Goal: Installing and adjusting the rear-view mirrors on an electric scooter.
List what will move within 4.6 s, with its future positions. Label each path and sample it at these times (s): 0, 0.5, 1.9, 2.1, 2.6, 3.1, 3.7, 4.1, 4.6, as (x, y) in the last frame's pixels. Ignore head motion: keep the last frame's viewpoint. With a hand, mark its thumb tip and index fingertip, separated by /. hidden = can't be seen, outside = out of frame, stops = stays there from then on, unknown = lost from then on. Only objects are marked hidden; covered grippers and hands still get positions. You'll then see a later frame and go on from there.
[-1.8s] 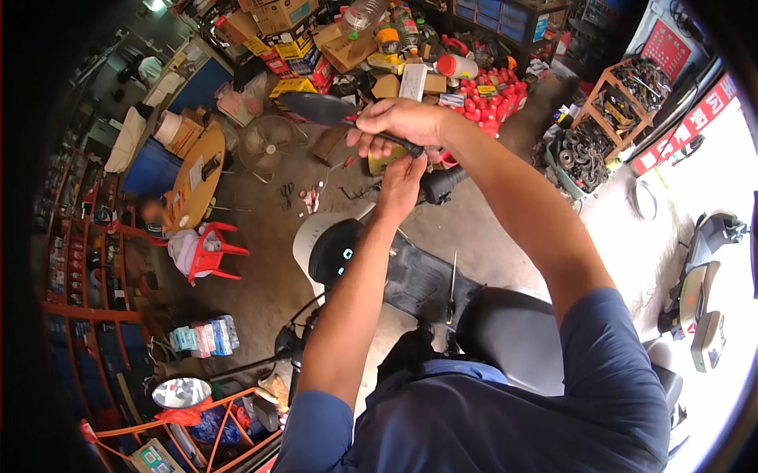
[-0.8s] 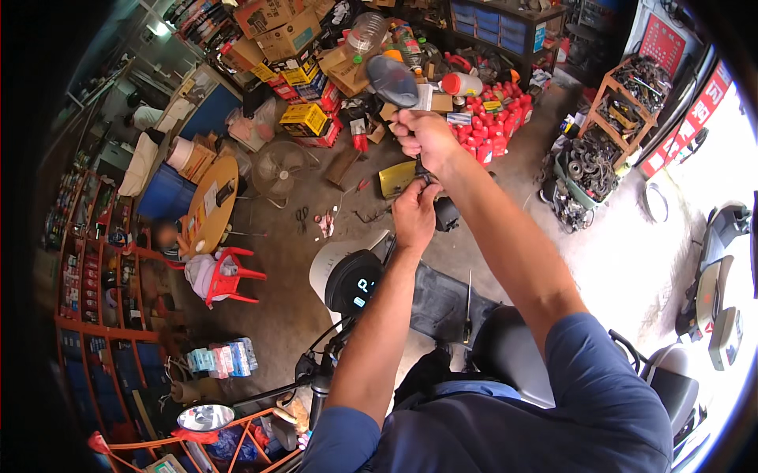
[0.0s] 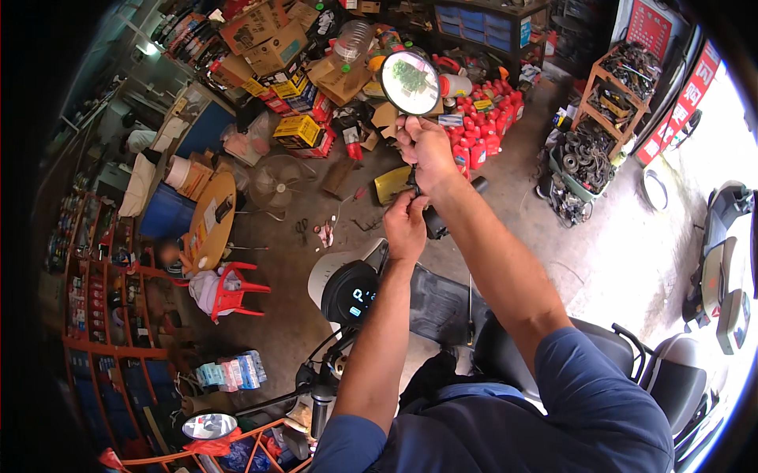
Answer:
left hand: (423, 195)/(422, 195) (419, 193)/(412, 195) (435, 341)/(447, 327) (428, 384)/(441, 377) (366, 423)/(375, 419) (306, 409)/(311, 407) (152, 342)/(151, 336) (194, 234)/(198, 238) (268, 194)/(271, 200)
right hand: (408, 116)/(396, 124) (397, 118)/(388, 122) (522, 335)/(521, 330) (523, 331)/(521, 327) (509, 335)/(506, 331) (452, 399)/(450, 400) (362, 386)/(363, 387) (331, 334)/(333, 335) (293, 325)/(294, 325)

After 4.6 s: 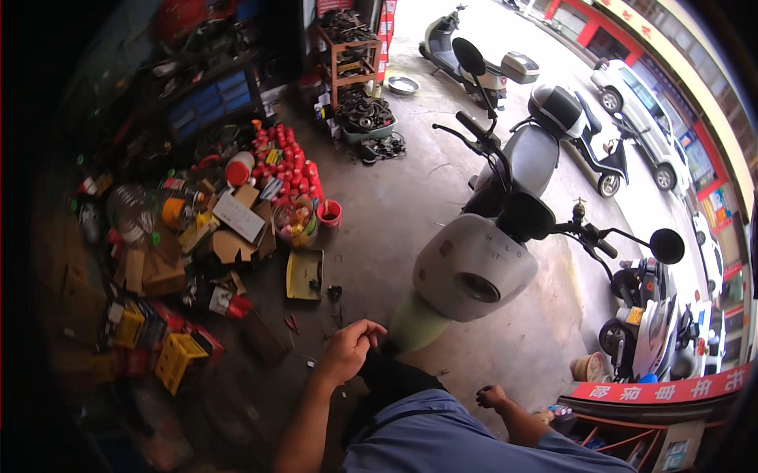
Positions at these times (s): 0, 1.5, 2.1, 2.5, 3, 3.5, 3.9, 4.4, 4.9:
round black rear-view mirror with stem: (469, 57) (487, 46) (572, 103) (568, 87) (591, 130) (601, 143) (610, 144) (588, 102) (585, 95)
left hand: (366, 337)/(381, 332) (462, 140)/(466, 150) (485, 170)/(493, 183) (549, 205)/(552, 216) (549, 214)/(548, 218) (547, 210)/(550, 215) (546, 211)/(547, 212) (545, 213)/(545, 218) (545, 214)/(546, 223)
right hand: (478, 391)/(475, 393) (518, 148)/(516, 154) (572, 188)/(566, 192) (586, 187)/(574, 187) (607, 238)/(597, 230) (610, 239)/(602, 227) (606, 197)/(596, 194) (572, 151)/(569, 159) (568, 155)/(567, 162)

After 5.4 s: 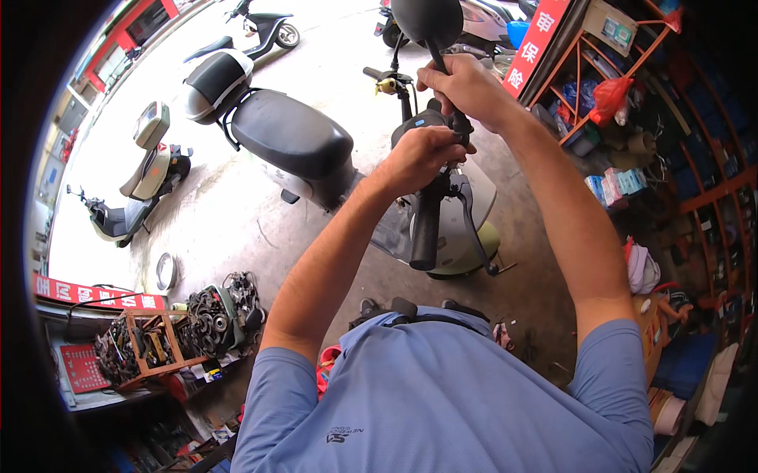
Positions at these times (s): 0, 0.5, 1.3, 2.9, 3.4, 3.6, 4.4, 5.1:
round black rear-view mirror with stem: (428, 19) (442, 23) (407, 20) (563, 82) (589, 110) (588, 107) (608, 121) (593, 110)
right hand: (419, 72)/(422, 89) (432, 68)/(432, 84) (418, 76)/(411, 92) (519, 92)/(501, 93) (536, 113)/(516, 114) (530, 116)/(511, 110) (525, 123)/(512, 109) (528, 114)/(516, 106)

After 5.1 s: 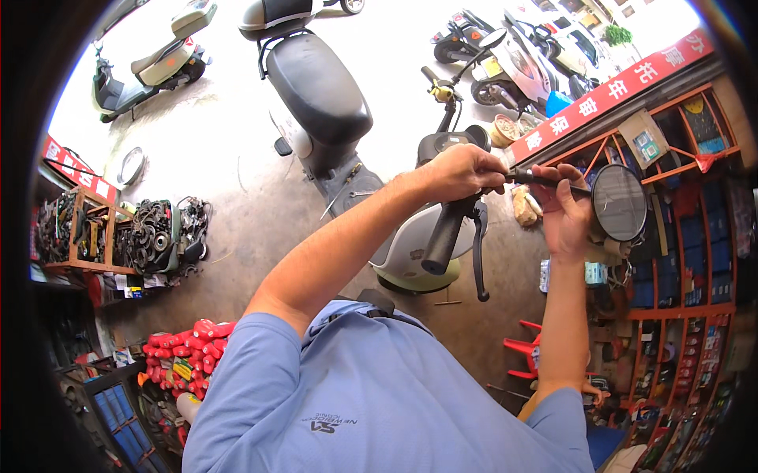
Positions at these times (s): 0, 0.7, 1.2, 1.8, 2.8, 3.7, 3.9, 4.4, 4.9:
round black rear-view mirror with stem: (618, 203) (614, 189) (593, 151) (540, 69) (562, 82) (632, 201) (635, 221) (628, 232) (598, 159)
left hand: (498, 181)/(503, 180) (423, 172)/(431, 177) (428, 190)/(434, 191) (492, 192)/(495, 185) (491, 187)/(495, 184) (499, 187)/(498, 187) (500, 188)/(501, 187) (503, 198)/(505, 198) (506, 205)/(508, 205)
right hand: (567, 181)/(559, 170) (576, 174)/(565, 169) (560, 148)/(553, 149) (513, 109)/(506, 117) (520, 153)/(513, 144) (550, 173)/(545, 171) (564, 183)/(557, 180) (579, 204)/(573, 199) (572, 170)/(558, 169)

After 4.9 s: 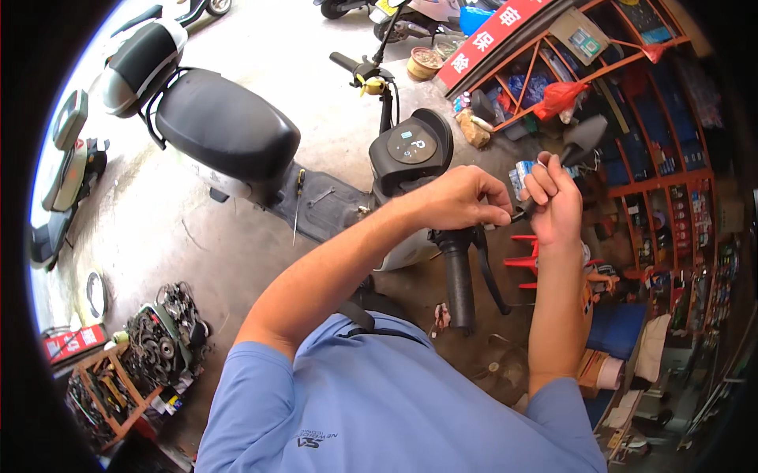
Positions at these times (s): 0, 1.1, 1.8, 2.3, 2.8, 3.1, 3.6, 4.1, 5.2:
round black rear-view mirror with stem: (584, 140) (594, 260) (597, 253) (594, 282) (608, 289) (616, 284) (616, 274) (624, 287) (582, 156)
left hand: (503, 222)/(502, 216) (436, 237)/(435, 226) (444, 224)/(439, 220) (459, 217)/(463, 214) (482, 201)/(484, 197) (479, 197)/(480, 194) (463, 198)/(463, 196) (489, 224)/(495, 213) (492, 221)/(495, 221)
right hand: (558, 157)/(542, 158) (579, 275)/(573, 267) (583, 250)/(577, 241) (577, 252)/(571, 252) (578, 250)/(571, 247) (579, 245)/(571, 243) (573, 237)/(565, 236) (569, 237)/(568, 233) (520, 200)/(524, 194)

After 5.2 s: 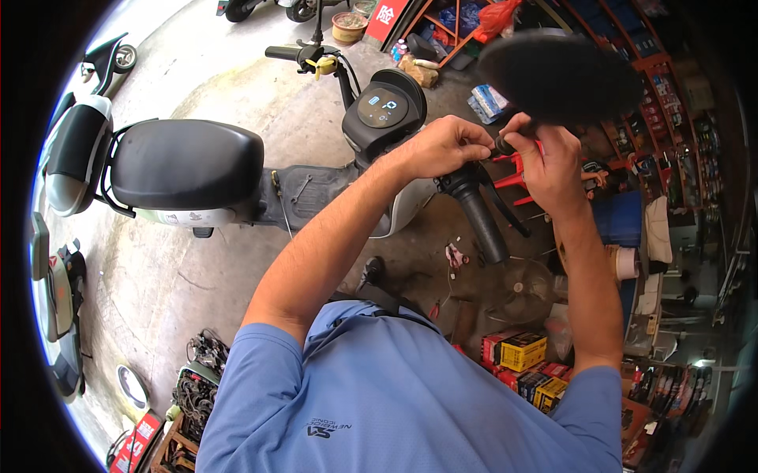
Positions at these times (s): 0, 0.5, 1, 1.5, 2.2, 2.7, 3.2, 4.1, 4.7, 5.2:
round black rear-view mirror with stem: (559, 78) (505, 21) (539, 24) (545, 36) (608, 125) (615, 139) (626, 174) (626, 181) (522, 18) (524, 14)
left hand: (486, 156)/(488, 154) (494, 158)/(487, 154) (494, 156)/(488, 155) (494, 153)/(492, 151) (495, 155)/(494, 153) (496, 156)/(495, 150) (499, 156)/(496, 150) (501, 153)/(504, 148) (498, 152)/(498, 150) (497, 154)/(497, 151)
right hand: (513, 130)/(515, 124) (495, 103)/(504, 100) (506, 88)/(510, 98) (520, 95)/(511, 93) (549, 123)/(547, 123) (547, 138)/(548, 130) (551, 149)/(553, 143) (524, 152)/(522, 147) (499, 112)/(506, 112) (503, 97)/(504, 105)

